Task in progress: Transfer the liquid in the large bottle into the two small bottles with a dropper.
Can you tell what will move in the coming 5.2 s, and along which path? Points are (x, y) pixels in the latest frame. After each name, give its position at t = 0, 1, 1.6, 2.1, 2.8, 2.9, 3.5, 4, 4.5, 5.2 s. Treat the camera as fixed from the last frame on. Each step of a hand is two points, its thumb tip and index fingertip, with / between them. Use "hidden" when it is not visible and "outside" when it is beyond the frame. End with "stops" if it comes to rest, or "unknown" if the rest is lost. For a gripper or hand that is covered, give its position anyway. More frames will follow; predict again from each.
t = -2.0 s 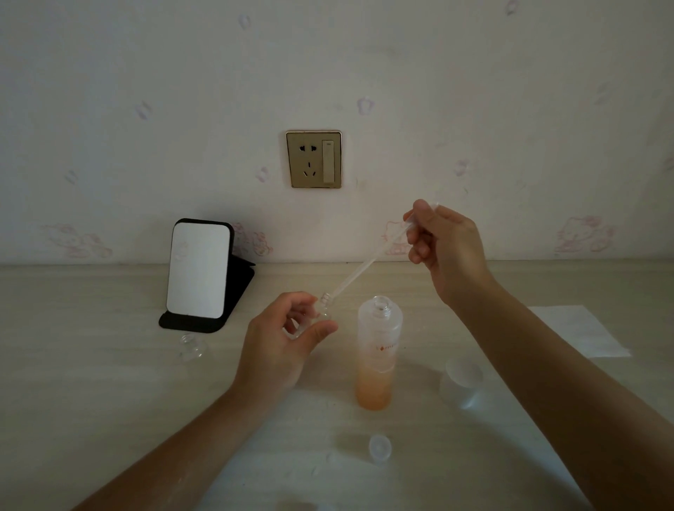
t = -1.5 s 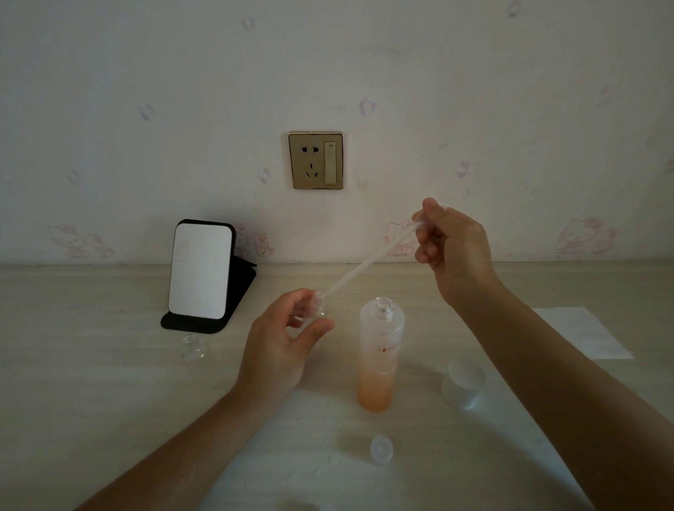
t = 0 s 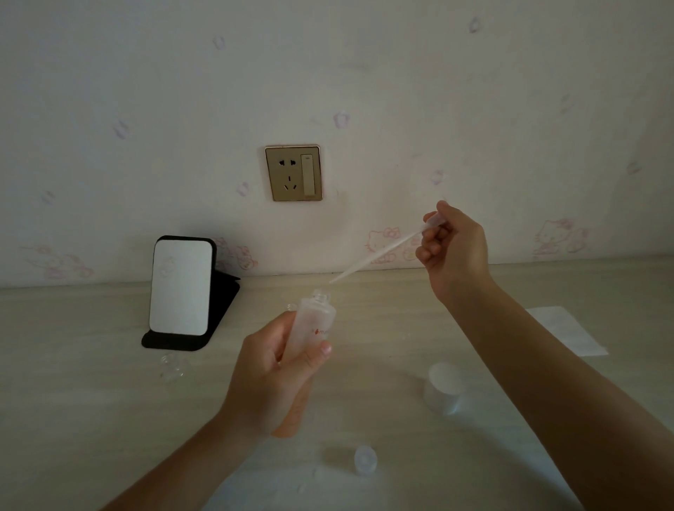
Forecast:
clear plastic dropper: (389, 249) (381, 251) (389, 254) (350, 288) (343, 297) (343, 297) (383, 252) (371, 251) (366, 257) (365, 261)
large frosted orange bottle: (301, 363) (308, 369) (308, 368) (313, 369) (312, 370) (312, 369) (311, 352) (356, 367) stops
left hand: (326, 344)/(318, 342) (332, 350)/(330, 333) (331, 348)/(329, 335) (337, 352)/(336, 336) (338, 352)/(337, 336) (338, 353)/(336, 340) (329, 340)/(320, 326) (380, 373)/(365, 339) (307, 319)/(279, 297) (308, 329)/(298, 311)
right hand: (434, 207)/(429, 222) (411, 203)/(410, 221) (432, 201)/(431, 219) (362, 237)/(360, 253) (355, 242)/(352, 261) (358, 243)/(351, 260) (424, 217)/(421, 226) (421, 219)/(413, 226) (415, 222)/(409, 231) (410, 223)/(403, 232)

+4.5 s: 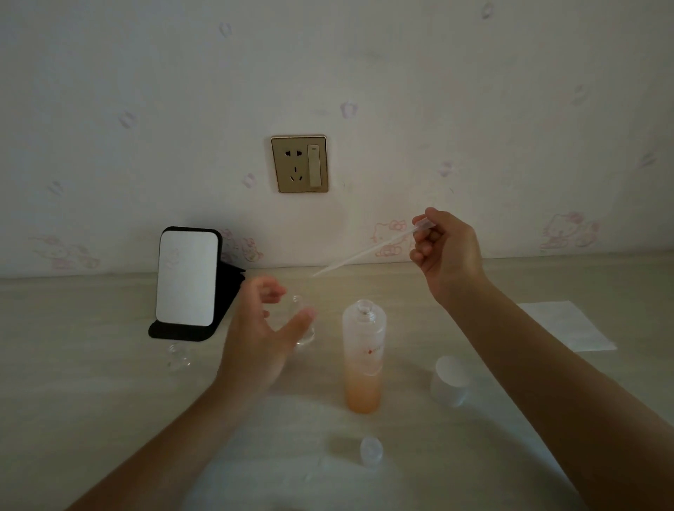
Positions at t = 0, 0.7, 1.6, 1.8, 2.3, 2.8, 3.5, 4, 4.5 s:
clear plastic dropper: (373, 250) (372, 254) (372, 250) (372, 250) (376, 243) (389, 238) (361, 263) (342, 294) (342, 291)
large frosted orange bottle: (363, 358) (363, 358) (363, 358) (363, 358) (364, 358) (301, 351) (306, 358) stops
left hand: (314, 311)/(285, 289) (314, 321)/(304, 302) (316, 327)/(300, 315) (319, 321)/(293, 301) (389, 378)/(375, 310) (323, 322)/(325, 314) (333, 331)/(335, 309) stops
right hand: (423, 214)/(417, 223) (417, 215)/(410, 224) (418, 199)/(414, 218) (417, 201)/(412, 221) (423, 203)/(419, 219) (437, 198)/(435, 216) (383, 218)/(379, 236) (353, 240)/(356, 260) (356, 238)/(351, 254)

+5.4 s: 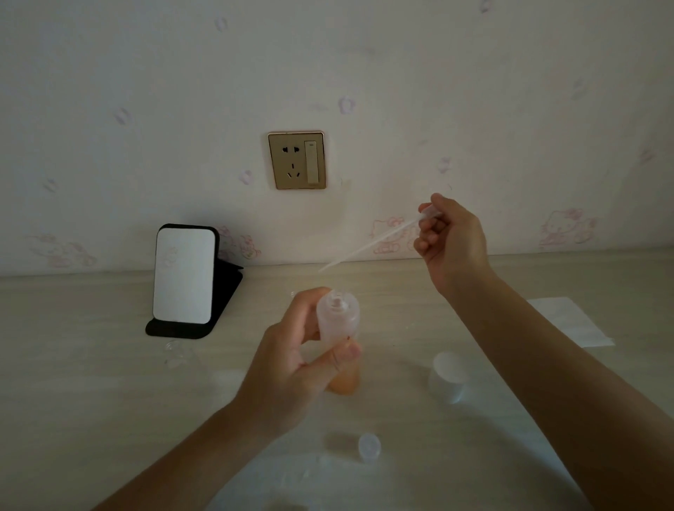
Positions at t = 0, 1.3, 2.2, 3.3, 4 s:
clear plastic dropper: (380, 239) (368, 250) (369, 246) (380, 235) (367, 253)
large frosted orange bottle: (340, 343) (353, 347) (353, 347) (295, 345) (304, 353)
left hand: (354, 340)/(340, 299) (315, 320)/(301, 301) (311, 320)/(294, 306) (315, 317)/(315, 303) (327, 330)/(327, 308)
right hand: (428, 199)/(422, 210) (408, 204)/(402, 217) (414, 198)/(408, 213) (433, 196)/(424, 208) (397, 202)/(391, 219)

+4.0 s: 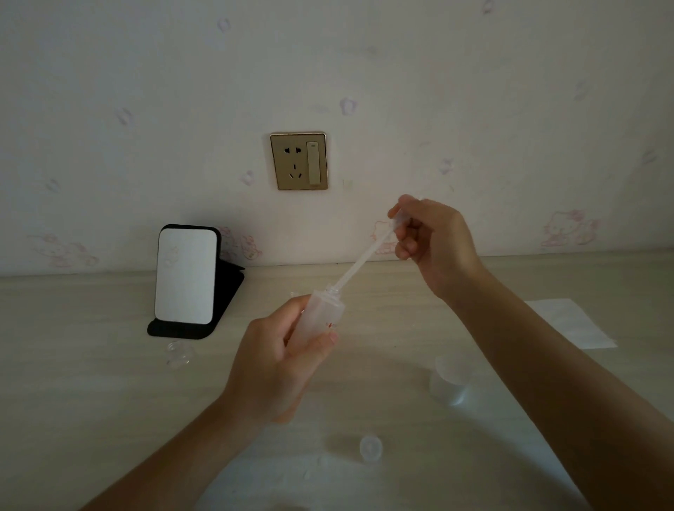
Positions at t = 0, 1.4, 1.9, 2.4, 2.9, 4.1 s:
clear plastic dropper: (369, 254) (350, 276) (388, 236) (381, 239) (374, 246) (371, 252)
large frosted orange bottle: (305, 354) (308, 354) (301, 339) (359, 354) stops
left hand: (328, 331)/(329, 309) (333, 334)/(333, 311) (319, 319)/(313, 294) (381, 358)/(366, 311) (316, 314)/(290, 288) (325, 322)/(314, 301)
right hand: (399, 203)/(393, 220) (372, 222)/(365, 238) (434, 198)/(428, 209) (428, 201)/(421, 211) (421, 205)/(413, 216) (406, 196)/(402, 214)

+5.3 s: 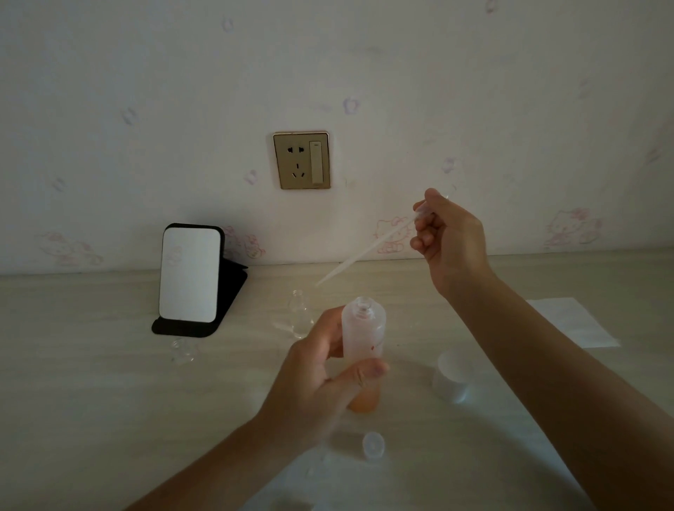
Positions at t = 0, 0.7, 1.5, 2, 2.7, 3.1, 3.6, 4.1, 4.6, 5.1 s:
clear plastic dropper: (379, 242) (390, 238) (343, 293) (344, 285) (410, 217) (386, 234) (383, 238) (373, 247) (368, 248) (366, 248)
large frosted orange bottle: (363, 356) (307, 348) (315, 353) (315, 352) (327, 340) (355, 357) stops
left hand: (387, 362)/(374, 320) (330, 325)/(331, 312) (342, 328)/(344, 307) (341, 327)/(343, 306) (345, 332)/(338, 301) (368, 355)/(361, 314) (326, 321)/(294, 306) (314, 320)/(306, 301) stops
right hand: (423, 196)/(417, 214) (434, 190)/(432, 207) (349, 245)/(352, 265) (355, 234)/(350, 251) (445, 190)/(440, 198) (434, 196)/(428, 206) (432, 196)/(424, 207) (421, 203)/(413, 214) (410, 205)/(403, 216) (413, 198)/(406, 214)

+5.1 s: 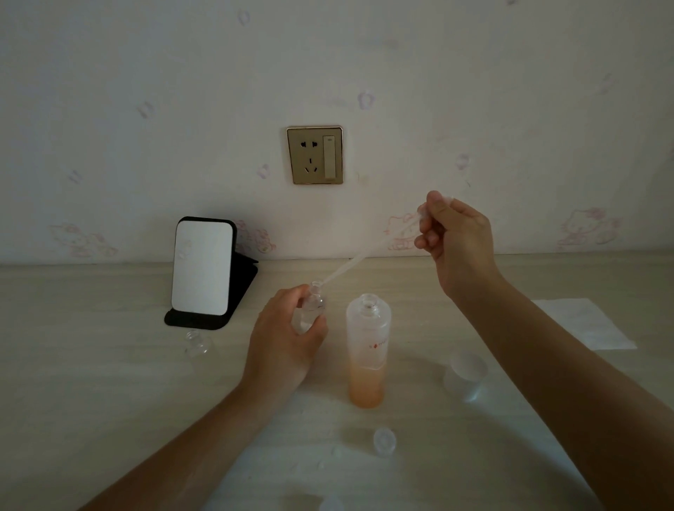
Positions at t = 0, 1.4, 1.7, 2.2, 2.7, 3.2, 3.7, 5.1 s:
clear plastic dropper: (379, 243) (440, 269) (445, 268) (431, 285) (396, 315) (398, 311) (428, 272) (421, 264)
large frosted orange bottle: (368, 352) (334, 340) (337, 343) (342, 344) (350, 338) (355, 334) (341, 325) (389, 343)
left hand: (322, 317)/(319, 293) (348, 337)/(351, 303) (355, 347)/(359, 310) (364, 355)/(368, 325) (373, 362)/(370, 325) (374, 363)/(370, 325) (360, 349)/(359, 319) (324, 313)/(303, 297)
right hand: (428, 194)/(420, 211) (507, 240)/(499, 255) (513, 236)/(506, 249) (483, 244)/(477, 259) (427, 265)/(422, 290) (436, 262)/(425, 280) (486, 247)/(477, 257) (489, 246)/(480, 257)

